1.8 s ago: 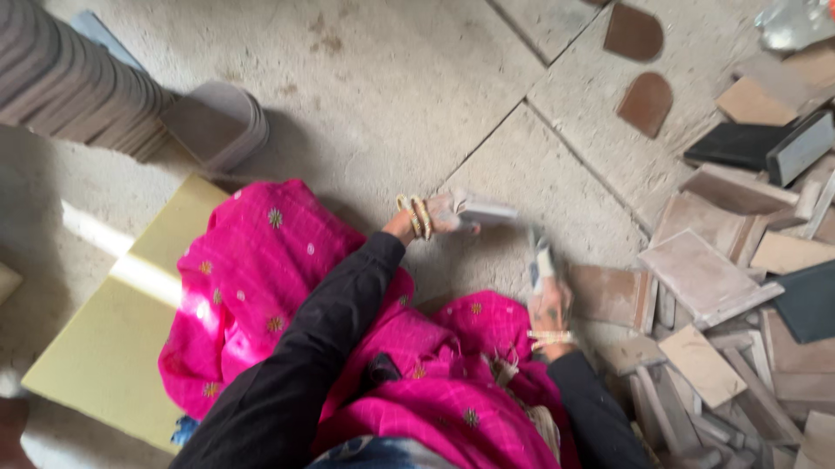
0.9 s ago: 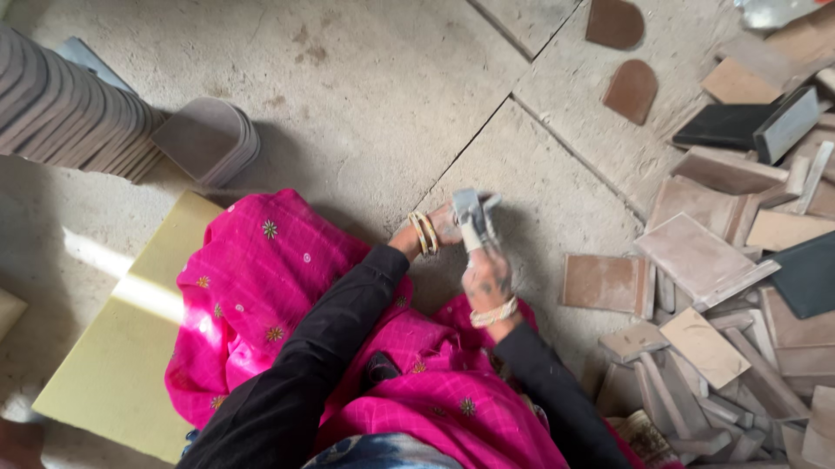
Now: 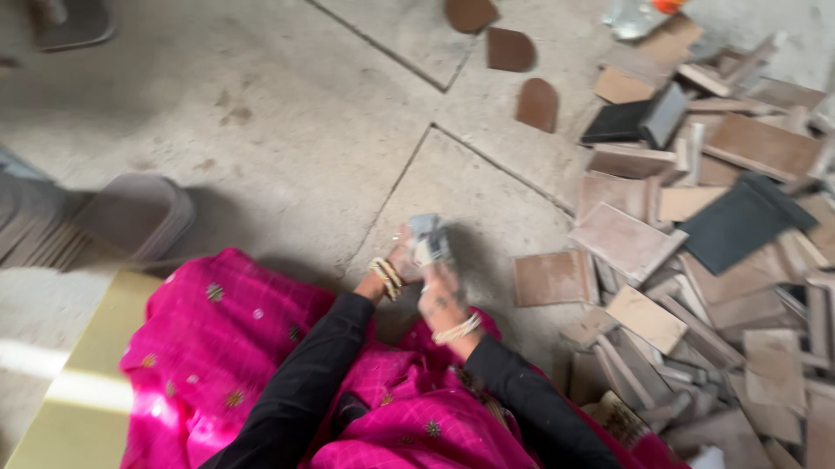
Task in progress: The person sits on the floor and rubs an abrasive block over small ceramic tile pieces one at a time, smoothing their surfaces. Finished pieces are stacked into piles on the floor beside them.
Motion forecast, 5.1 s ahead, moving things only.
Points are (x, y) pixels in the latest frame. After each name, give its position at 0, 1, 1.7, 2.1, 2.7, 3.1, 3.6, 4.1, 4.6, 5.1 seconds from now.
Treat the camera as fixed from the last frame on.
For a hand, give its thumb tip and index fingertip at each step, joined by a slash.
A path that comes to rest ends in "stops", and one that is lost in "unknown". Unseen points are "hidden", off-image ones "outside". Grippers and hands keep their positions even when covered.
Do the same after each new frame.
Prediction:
arch-shaped grey-brown tile: (417, 242) (420, 227) (432, 230) (412, 255) (404, 252) (419, 235) (413, 240) (404, 246) (413, 234) (415, 241)
grey abrasive block: (427, 234) (414, 228) (463, 217) (410, 235) (407, 239) (450, 219) (423, 219) (407, 224) (454, 218) (420, 223)
left hand: (442, 263)/(441, 218) (399, 252)/(410, 237) (430, 256)/(448, 215) (407, 267)/(413, 254) (403, 268)/(418, 247) (418, 252)/(426, 223) (414, 255)/(418, 225) (425, 256)/(424, 228) (421, 248)/(423, 220) (426, 259)/(427, 237)
right hand: (436, 278)/(427, 254) (434, 268)/(423, 237) (479, 249)/(473, 222) (433, 269)/(423, 239) (430, 275)/(423, 248) (458, 261)/(457, 234) (435, 264)/(425, 240) (434, 260)/(419, 227) (463, 256)/(460, 238) (437, 261)/(423, 237)

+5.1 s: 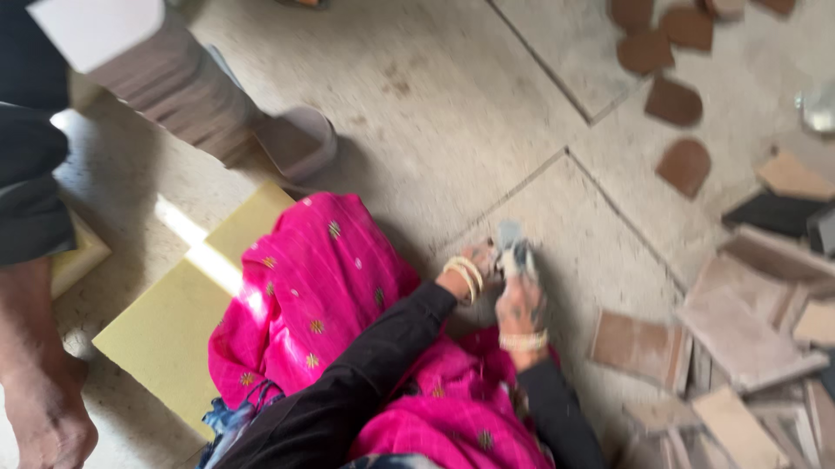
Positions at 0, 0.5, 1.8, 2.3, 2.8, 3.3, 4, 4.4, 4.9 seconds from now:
arch-shaped grey-brown tile: (497, 258) (487, 262) (500, 261) (493, 266) (489, 272) (481, 267) (486, 274) (480, 274) (487, 268)
grey abrasive block: (511, 241) (495, 239) (516, 240) (514, 243) (511, 245) (505, 242) (504, 241) (501, 243) (516, 239)
left hand: (501, 279)/(510, 258) (495, 282)/(511, 255) (483, 286)/(488, 257) (482, 283)/(494, 258) (481, 282)/(490, 262) (472, 277)/(491, 258) (481, 292)/(487, 267) (481, 285)/(482, 268) (486, 280)/(498, 257)
right hand: (515, 284)/(510, 256) (511, 284)/(505, 254) (513, 278)/(513, 263) (513, 284)/(513, 263) (503, 292)/(507, 260) (499, 289)/(506, 253) (502, 284)/(510, 254) (497, 290)/(503, 267) (501, 283)/(513, 253)

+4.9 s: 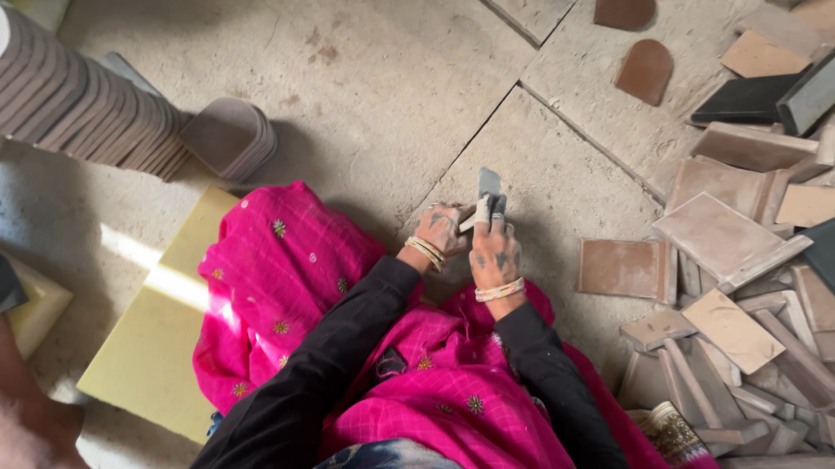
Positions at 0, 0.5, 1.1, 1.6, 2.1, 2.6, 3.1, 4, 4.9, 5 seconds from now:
arch-shaped grey-brown tile: (468, 223) (464, 222) (459, 226) (455, 226) (465, 217) (458, 220) (458, 226) (470, 215) (479, 211) (478, 209)
grey abrasive block: (489, 188) (484, 197) (467, 188) (463, 187) (493, 185) (469, 188) (466, 194) (504, 188) (494, 174) (499, 172)
left hand: (470, 235)/(477, 209) (459, 239)/(472, 213) (465, 241)/(467, 212) (460, 238)/(459, 220) (458, 235)/(462, 210) (460, 231)/(466, 206) (461, 245)/(466, 217) (466, 237)/(462, 215) (471, 238)/(473, 200) (470, 234)/(473, 202)
right hand: (484, 235)/(489, 203) (485, 237)/(490, 206) (480, 237)/(478, 207) (477, 232)/(475, 208) (495, 232)/(493, 212) (485, 233)/(481, 204) (483, 237)/(479, 215) (516, 231)/(515, 212) (499, 234)/(496, 214) (500, 229)/(493, 202)

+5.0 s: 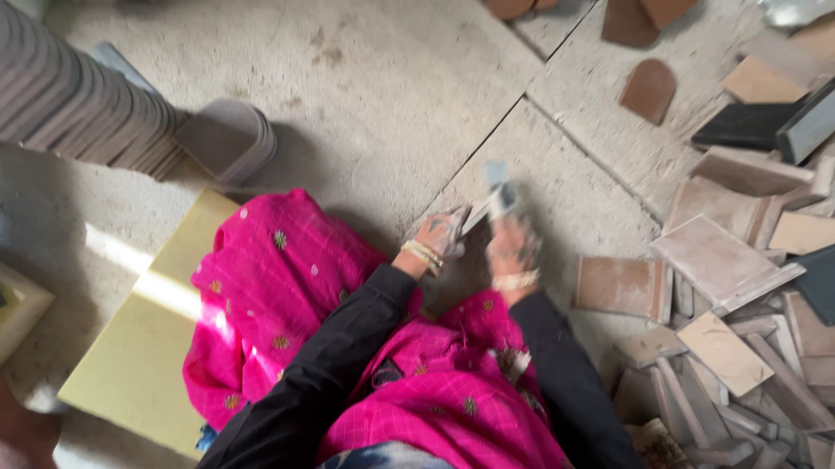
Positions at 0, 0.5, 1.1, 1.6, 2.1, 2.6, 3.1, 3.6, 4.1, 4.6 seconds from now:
arch-shaped grey-brown tile: (475, 216) (482, 212) (477, 211) (470, 199) (482, 192) (480, 180) (476, 177) (461, 160) (470, 172) (463, 175)
grey abrasive block: (498, 181) (494, 183) (509, 198) (470, 212) (481, 205) (447, 190) (481, 150) (455, 178) (468, 158) (472, 154)
left hand: (466, 241)/(470, 209) (467, 235)/(486, 199) (472, 233)/(492, 193) (412, 155)/(460, 169) (452, 168)/(499, 157) (439, 166)/(481, 145) (448, 159)/(485, 145) (426, 150)/(464, 120) (422, 153)/(486, 135) (423, 158)/(468, 133)
right hand: (496, 238)/(491, 211) (508, 235)/(499, 216) (511, 245)/(512, 225) (452, 249)/(469, 220) (469, 241)/(476, 208) (434, 230)/(451, 183) (442, 207)/(467, 167) (431, 212)/(449, 183) (431, 210)/(455, 165) (435, 200)/(466, 154)

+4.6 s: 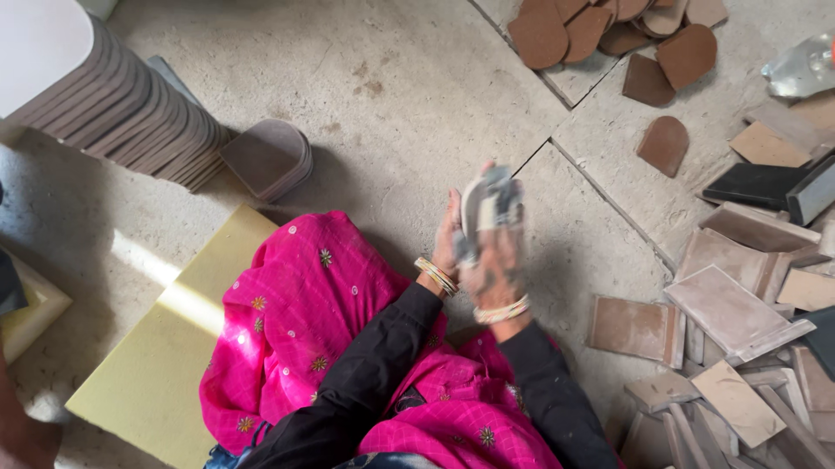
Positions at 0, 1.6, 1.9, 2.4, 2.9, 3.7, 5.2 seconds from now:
arch-shaped grey-brown tile: (485, 208) (498, 209) (502, 216) (504, 204) (521, 231) (494, 197) (278, 144)
grey abrasive block: (498, 190) (490, 192) (530, 185) (474, 222) (471, 221) (483, 203) (487, 227)
left hand: (449, 190)/(492, 169) (444, 181)/(468, 162) (477, 173)/(514, 163) (481, 178)/(517, 164) (500, 190)/(544, 186) (479, 181)/(516, 156) (313, 177)/(299, 94)
right hand: (458, 231)/(491, 190) (454, 275)/(457, 245) (479, 242)/(515, 197) (474, 274)/(488, 217) (450, 289)/(471, 234) (460, 265)/(470, 243) (519, 257)/(525, 243)

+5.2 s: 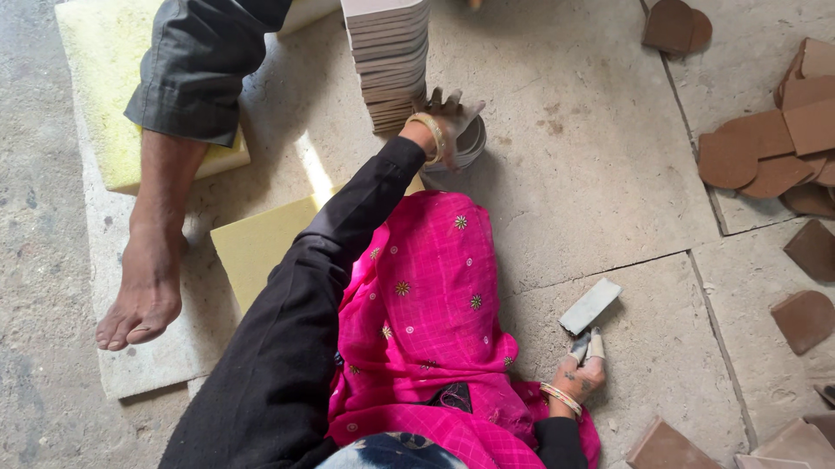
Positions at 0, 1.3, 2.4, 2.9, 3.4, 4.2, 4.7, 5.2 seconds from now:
left hand: (448, 173)/(479, 103) (399, 124)/(393, 112) (399, 141)/(427, 136) (368, 133)/(397, 146) (456, 171)/(455, 101) (430, 155)/(445, 92) (511, 177)/(529, 123) (753, 209)/(778, 122)
right hand: (582, 343)/(596, 334) (579, 340)/(588, 333) (490, 162)/(485, 152) (514, 195)/(504, 185) (612, 335)/(622, 326) (597, 325)/(606, 318) (574, 334)/(594, 316) (548, 335)/(562, 327)

